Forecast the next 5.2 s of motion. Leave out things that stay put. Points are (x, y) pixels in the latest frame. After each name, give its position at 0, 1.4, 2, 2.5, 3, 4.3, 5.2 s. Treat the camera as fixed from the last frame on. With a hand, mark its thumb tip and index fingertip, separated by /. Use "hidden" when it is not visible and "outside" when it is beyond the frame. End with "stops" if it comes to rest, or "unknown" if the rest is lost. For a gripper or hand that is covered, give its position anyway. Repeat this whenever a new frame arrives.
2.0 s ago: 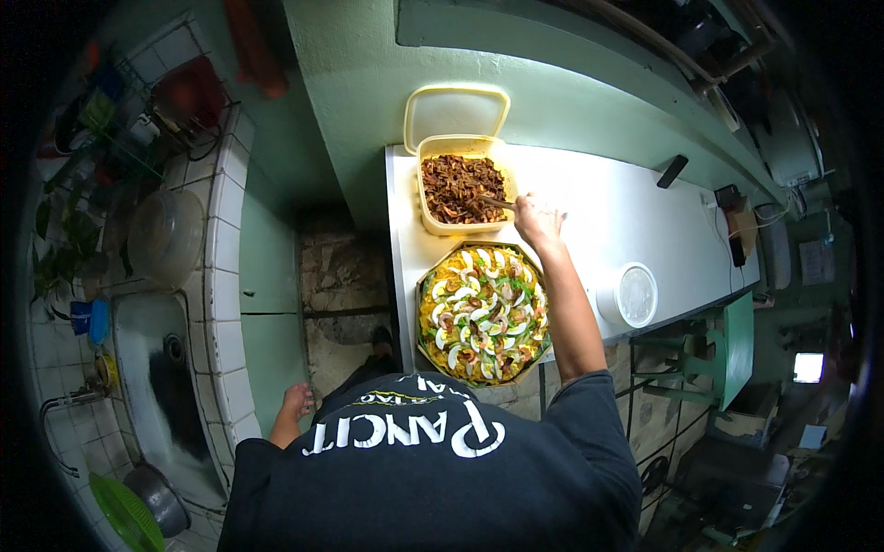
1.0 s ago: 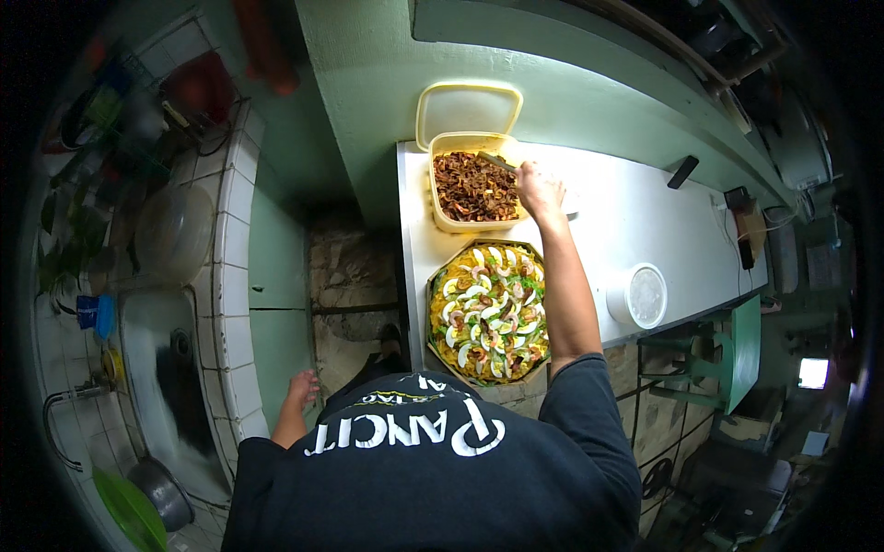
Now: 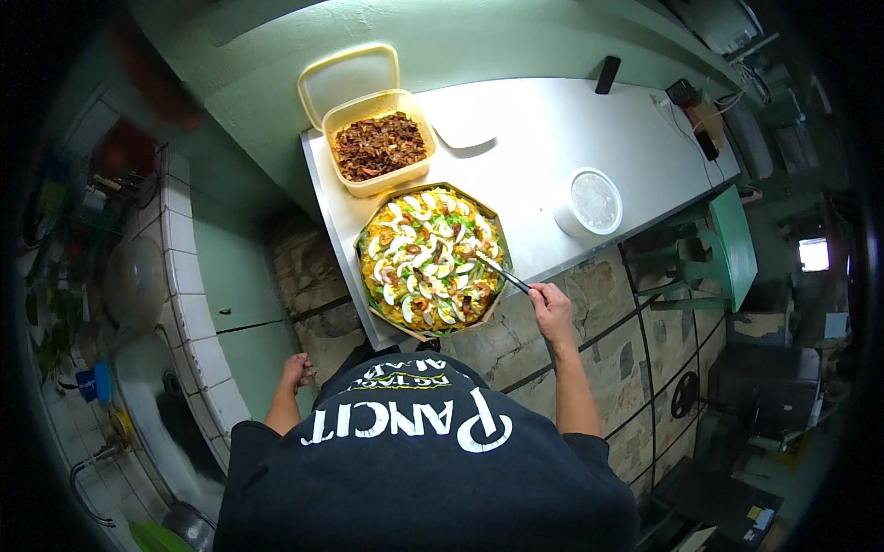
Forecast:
metal tongs: (508, 276) (462, 182) (510, 286) (427, 159) (431, 133) (392, 147) (483, 291)
left hand: (304, 355)/(307, 355) (298, 367)/(303, 367) (305, 352)/(308, 352) (304, 366)/(309, 366) (299, 381)/(304, 380) (295, 369)/(300, 369) (305, 363)/(310, 362)
right hand: (534, 290)/(534, 288) (498, 195)/(499, 196) (536, 302)/(535, 298) (454, 166)/(458, 166) (444, 121)/(438, 123) (409, 150)/(420, 152) (512, 303)/(513, 297)

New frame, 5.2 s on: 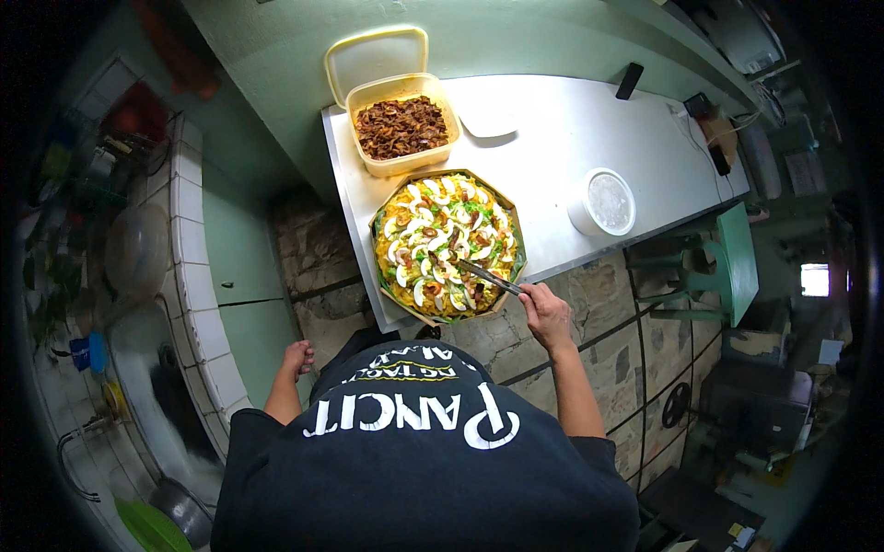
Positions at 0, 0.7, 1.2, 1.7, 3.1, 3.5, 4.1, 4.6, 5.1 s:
metal tongs: (496, 280) (464, 110) (467, 116) (518, 260) (414, 133) (416, 110) (499, 143) (484, 201) (505, 204)
left hand: (306, 343)/(310, 342) (294, 342)/(298, 341) (293, 350)/(297, 350) (302, 336)/(307, 337) (289, 343)/(294, 344) (289, 323)/(294, 324) (295, 347)/(300, 347) (333, 365)/(337, 367) (333, 377)/(337, 377)
right hand: (524, 294)/(526, 288) (474, 119)/(482, 120) (489, 126)/(495, 130) (548, 273)/(548, 273) (430, 132)/(437, 136) (428, 111)/(440, 117) (533, 162)/(533, 163) (507, 218)/(510, 214) (529, 215)/(531, 216)

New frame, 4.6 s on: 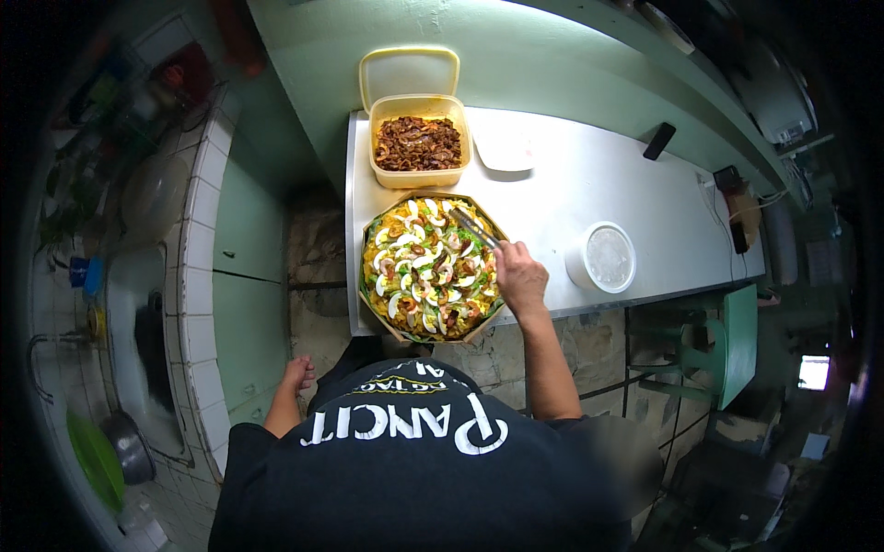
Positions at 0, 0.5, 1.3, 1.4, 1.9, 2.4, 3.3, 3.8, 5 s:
metal tongs: (479, 232) (499, 239) (460, 127) (463, 125) (413, 132) (417, 133) (438, 296) (453, 227) (444, 168)
left hand: (308, 357)/(311, 360) (304, 368)/(308, 369) (291, 354)/(294, 353) (287, 352)/(290, 353) (283, 329)/(288, 332) (284, 339)/(289, 341) (296, 354)/(299, 355) (294, 367)/(298, 366) (283, 338)/(288, 339)
right hand: (497, 253)/(503, 250) (519, 254)/(523, 255) (472, 134)/(480, 137) (473, 132)/(479, 136) (430, 139)/(438, 140) (431, 133)/(442, 141) (469, 315)/(470, 307) (489, 249)/(489, 242) (473, 170)/(472, 169)

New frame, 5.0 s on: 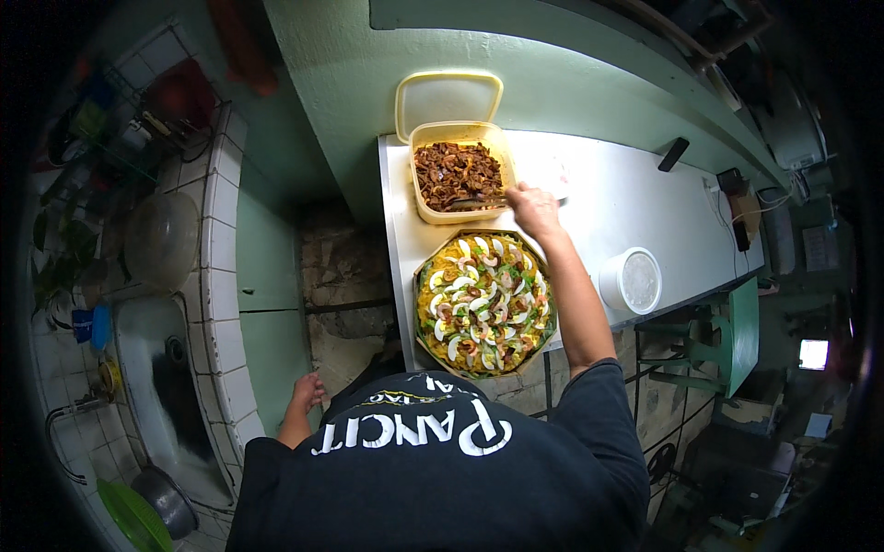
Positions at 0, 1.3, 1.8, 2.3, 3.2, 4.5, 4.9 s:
metal tongs: (483, 200) (483, 184) (489, 180) (500, 180) (516, 184) (478, 189) (492, 183)
left hand: (315, 375)/(319, 374) (319, 387)/(322, 386) (320, 394)/(324, 393) (317, 395)/(322, 394) (321, 389)/(324, 388) (320, 390)/(325, 391) (324, 396)/(328, 396)
right hand: (513, 203)/(511, 200) (508, 194)/(513, 195) (510, 185)/(512, 184) (518, 187)/(527, 189) (532, 196)/(538, 198) (504, 196)/(506, 195) (508, 189)/(517, 191)

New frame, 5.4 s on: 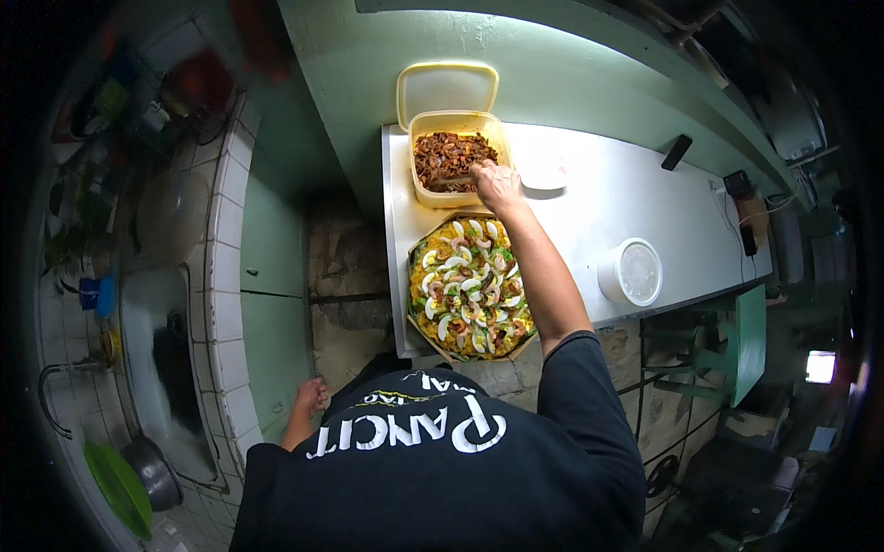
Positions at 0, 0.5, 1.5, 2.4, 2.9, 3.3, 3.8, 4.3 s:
metal tongs: (457, 179) (446, 168) (472, 157) (481, 182) (489, 290) (506, 209) (457, 138) (454, 150)
left hand: (318, 379)/(322, 379) (311, 372)/(315, 373) (308, 380)/(311, 380) (313, 378)/(318, 377) (319, 372)/(323, 372) (317, 383)/(320, 383) (303, 373)/(307, 371) (305, 362)/(309, 361)
right hand: (480, 177)/(479, 175) (464, 172)/(474, 177) (493, 166)/(501, 170) (511, 193)/(513, 193) (513, 302)/(514, 299) (538, 232)/(537, 226) (469, 140)/(477, 143) (473, 151)/(478, 152)

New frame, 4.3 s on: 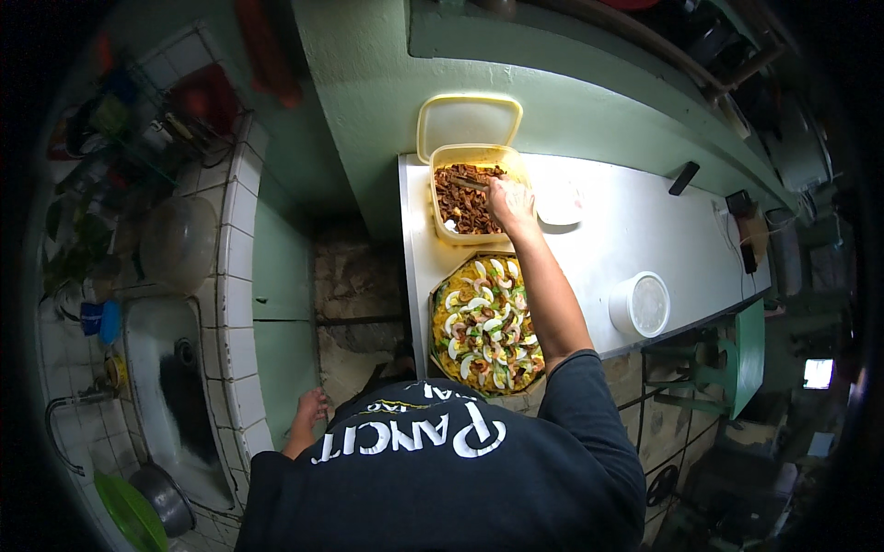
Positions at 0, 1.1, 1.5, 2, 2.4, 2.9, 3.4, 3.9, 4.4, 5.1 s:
metal tongs: (474, 185) (481, 187) (486, 176) (584, 260) (547, 316) (562, 214) (488, 200) (488, 176) (559, 222) (582, 370)
left hand: (317, 390)/(321, 389) (321, 398)/(324, 397) (319, 406)/(322, 405) (330, 388)/(333, 389) (337, 386)/(340, 386) (333, 408)/(336, 407) (318, 399)/(322, 399) (321, 380)/(324, 380) (326, 390)/(329, 391) (342, 406)/(344, 408)
right hand: (494, 187)/(498, 188) (503, 194)/(504, 190) (509, 185)/(514, 187) (613, 284)/(611, 284) (568, 329)/(569, 330) (586, 237)/(584, 235) (493, 210)/(497, 211) (498, 181)/(505, 190) (587, 243)/(586, 241) (602, 387)/(603, 382)

